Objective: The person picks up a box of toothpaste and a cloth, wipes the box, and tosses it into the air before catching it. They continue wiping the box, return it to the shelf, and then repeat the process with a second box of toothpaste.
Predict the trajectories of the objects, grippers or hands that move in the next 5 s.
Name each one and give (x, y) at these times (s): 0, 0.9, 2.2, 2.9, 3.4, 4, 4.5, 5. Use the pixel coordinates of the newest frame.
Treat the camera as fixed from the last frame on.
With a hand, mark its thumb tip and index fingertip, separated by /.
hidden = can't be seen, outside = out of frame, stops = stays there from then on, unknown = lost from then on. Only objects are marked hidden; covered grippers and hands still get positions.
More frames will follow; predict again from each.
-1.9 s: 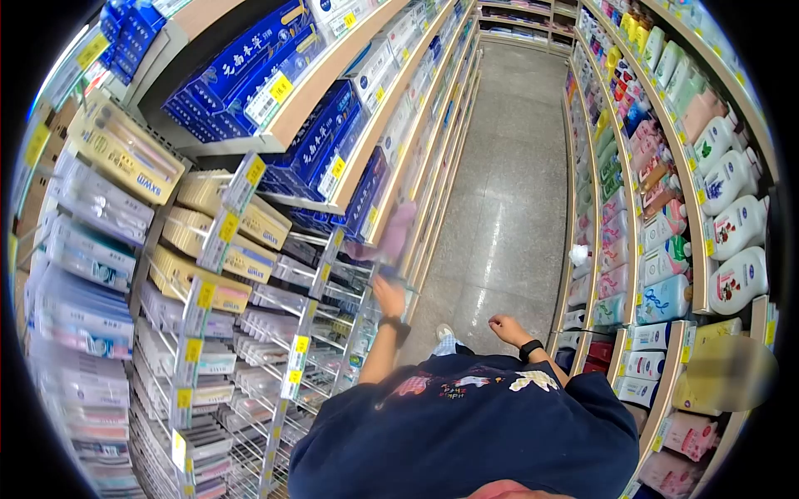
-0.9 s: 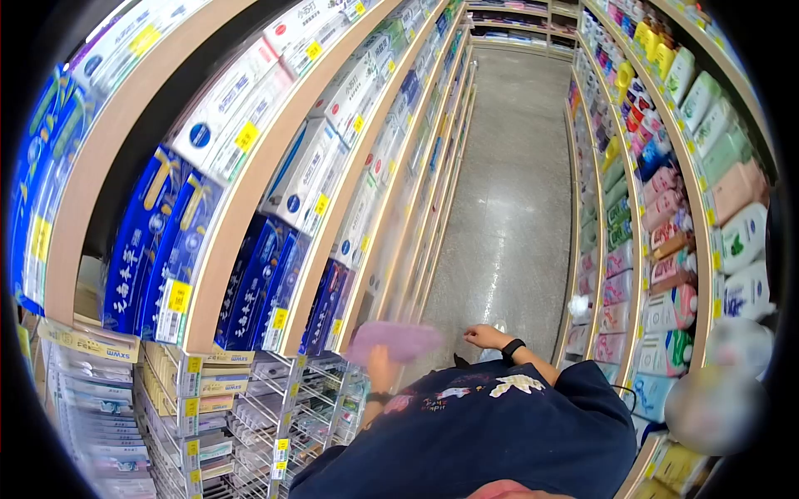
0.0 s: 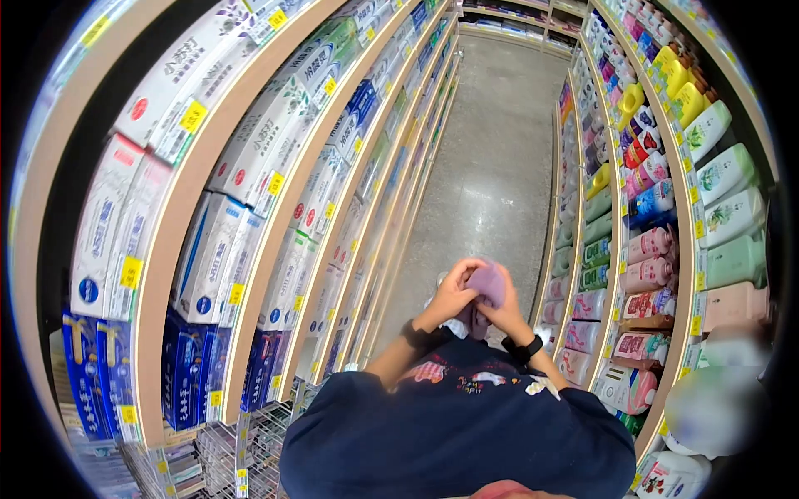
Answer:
purple cloth: (484, 289) (447, 167) (455, 93) (410, 104) (355, 183) (386, 336) (349, 322) (347, 331)
green and white toothpaste box: hidden hidden (432, 96) (386, 124) (396, 253) (398, 345) (390, 392) (366, 382)
left hand: (480, 287)/(484, 262) (419, 140)/(427, 144) (434, 96)/(418, 95) (402, 123)/(383, 130) (400, 256)/(393, 256) (409, 352)/(397, 354) (397, 400)/(383, 393) (373, 372)/(365, 370)
right hand: (474, 300)/(490, 264) (442, 160)/(441, 143) (453, 91)/(442, 89) (422, 111)/(392, 103) (405, 201)/(358, 184) (388, 293)/(373, 313) (338, 303)/(323, 324) (338, 318)/(324, 351)

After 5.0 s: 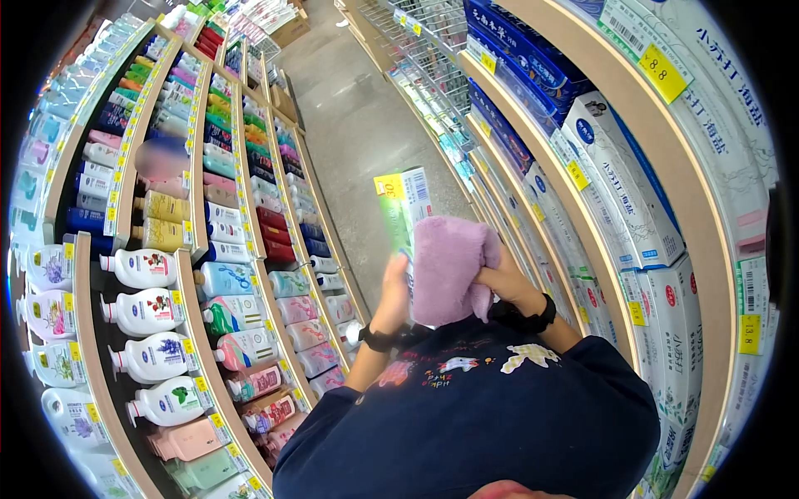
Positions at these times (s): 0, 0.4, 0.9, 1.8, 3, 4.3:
purple cloth: (451, 268) (488, 220) (508, 218) (525, 216) (265, 123) outside
green and white toothpaste box: (404, 235) (430, 240) (449, 210) (460, 165) (233, 123) outside
left hand: (403, 252)/(418, 239) (424, 247)/(420, 227) (453, 228)/(436, 200) (468, 187)/(448, 162) (232, 131)/(233, 130) outside
right hand: (467, 273)/(455, 229) (503, 225)/(501, 193) (523, 221)/(522, 190) (541, 220)/(535, 186) (272, 116)/(273, 105) outside

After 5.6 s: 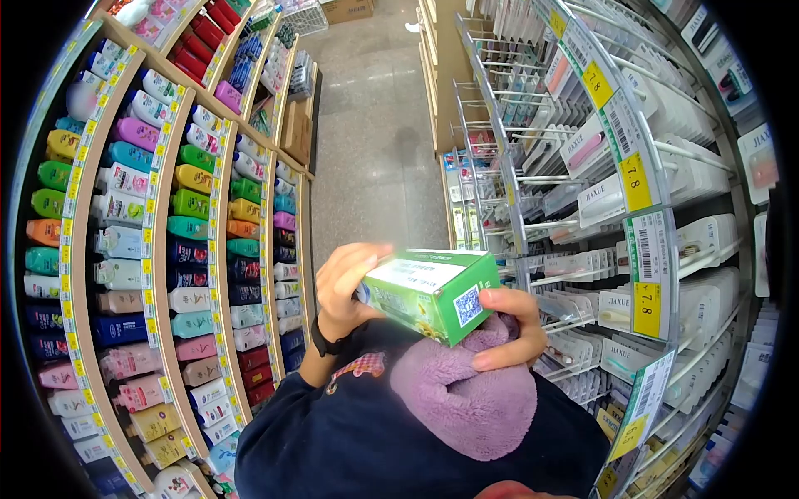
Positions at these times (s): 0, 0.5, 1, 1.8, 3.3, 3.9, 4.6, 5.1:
purple cloth: (466, 394) (453, 387) (502, 376) (513, 374) (503, 377) (503, 379) (510, 371) (506, 374)
green and white toothpaste box: (424, 289) (429, 290) (381, 277) (359, 280) (356, 287) stops
left hand: (405, 279)/(374, 253) (415, 293)/(375, 256) (363, 259)/(347, 271) (356, 270)/(347, 290) (356, 278)/(351, 296) (352, 280)/(352, 302) (347, 289)/(355, 307) (347, 290)/(353, 307)
right hand: (477, 371)/(469, 355) (459, 365)/(455, 343) (513, 349)/(515, 345) (523, 346)/(524, 333) (519, 345)/(521, 333) (519, 347)/(521, 331) (517, 334)/(517, 323) (521, 339)/(521, 325)

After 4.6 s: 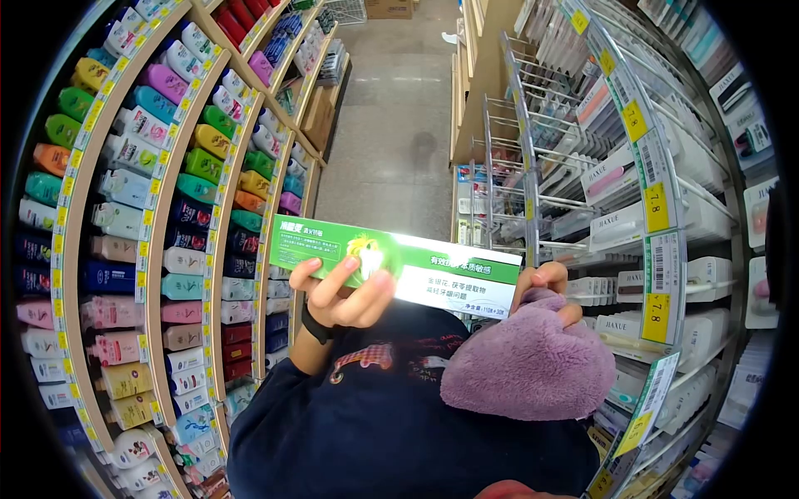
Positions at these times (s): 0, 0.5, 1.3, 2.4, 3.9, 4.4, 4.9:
purple cloth: (529, 364) (530, 364) (551, 298) (550, 274) (501, 281) (507, 316) (343, 439)
green and white toothpaste box: (396, 266) (395, 266) (374, 253) (357, 247) (218, 395) (205, 287) (175, 348)
left hand: (378, 266)/(389, 282) (379, 266)/(388, 282) (363, 256)/(373, 270) (346, 250)/(356, 263) (205, 419)/(137, 371) (165, 297)/(120, 245) (141, 239)/(113, 234)
right hand: (539, 330)/(542, 318) (545, 333)/(550, 318) (565, 286)/(574, 258) (560, 288)/(563, 255) (539, 289)/(535, 249) (514, 328)/(523, 288) (341, 445)/(383, 441)

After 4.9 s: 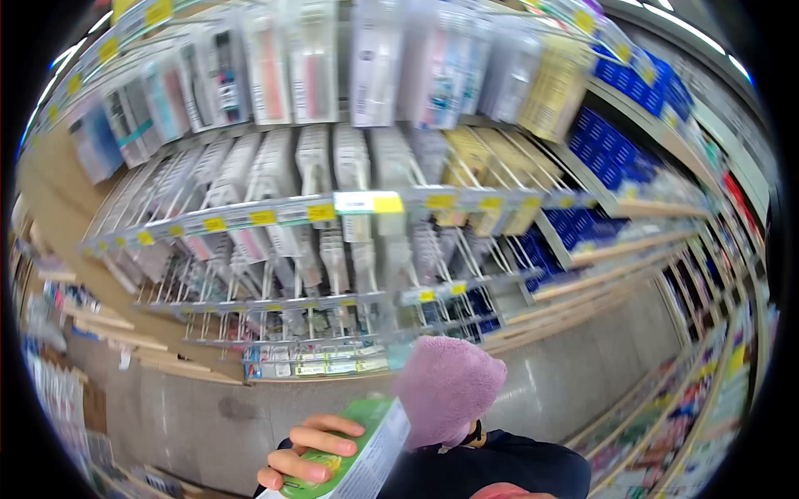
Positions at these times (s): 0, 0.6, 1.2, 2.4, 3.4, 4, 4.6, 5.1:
purple cloth: (447, 388) (500, 472) outside (714, 358) (720, 310) (722, 295) (718, 279) (713, 267)
green and white toothpaste box: (350, 458) outside (661, 495) (701, 349) (713, 301) (721, 281) (712, 270) (717, 254)
left hand: outside/(273, 477) outside (645, 497)/(674, 477) (708, 336)/(705, 346) (713, 306)/(712, 300) (720, 286)/(721, 282) (714, 274)/(710, 269) (719, 256)/(715, 251)
right hand: (448, 386)/(440, 363) (525, 477)/(530, 451) (623, 481)/(628, 467) (712, 361)/(717, 357) (719, 312)/(722, 308) (721, 298)/(723, 295) (718, 281)/(719, 277) (714, 267)/(712, 263)

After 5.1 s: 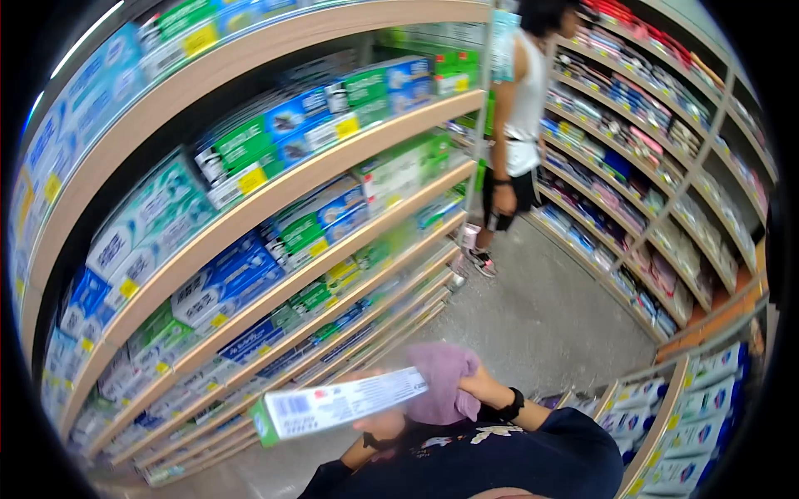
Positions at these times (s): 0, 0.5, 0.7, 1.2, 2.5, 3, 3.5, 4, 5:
purple cloth: (443, 382) (292, 473) outside outside (134, 467) (142, 452) (198, 468) (213, 456) (221, 436)
green and white toothpaste box: (340, 405) outside outside outside (119, 452) (124, 442) (176, 455) (189, 440) (197, 420)
left hand: (348, 421)/(350, 372) outside outside outside (124, 465)/(113, 446) (131, 472)/(125, 457) (169, 472)/(166, 460) (180, 453)/(176, 441) (188, 431)/(185, 425)
right hand: (447, 383)/(437, 359) (287, 470)/(284, 475) outside outside (136, 467)/(124, 453) (139, 449)/(138, 434) (195, 466)/(195, 455) (211, 454)/(209, 443) (218, 431)/(215, 421)

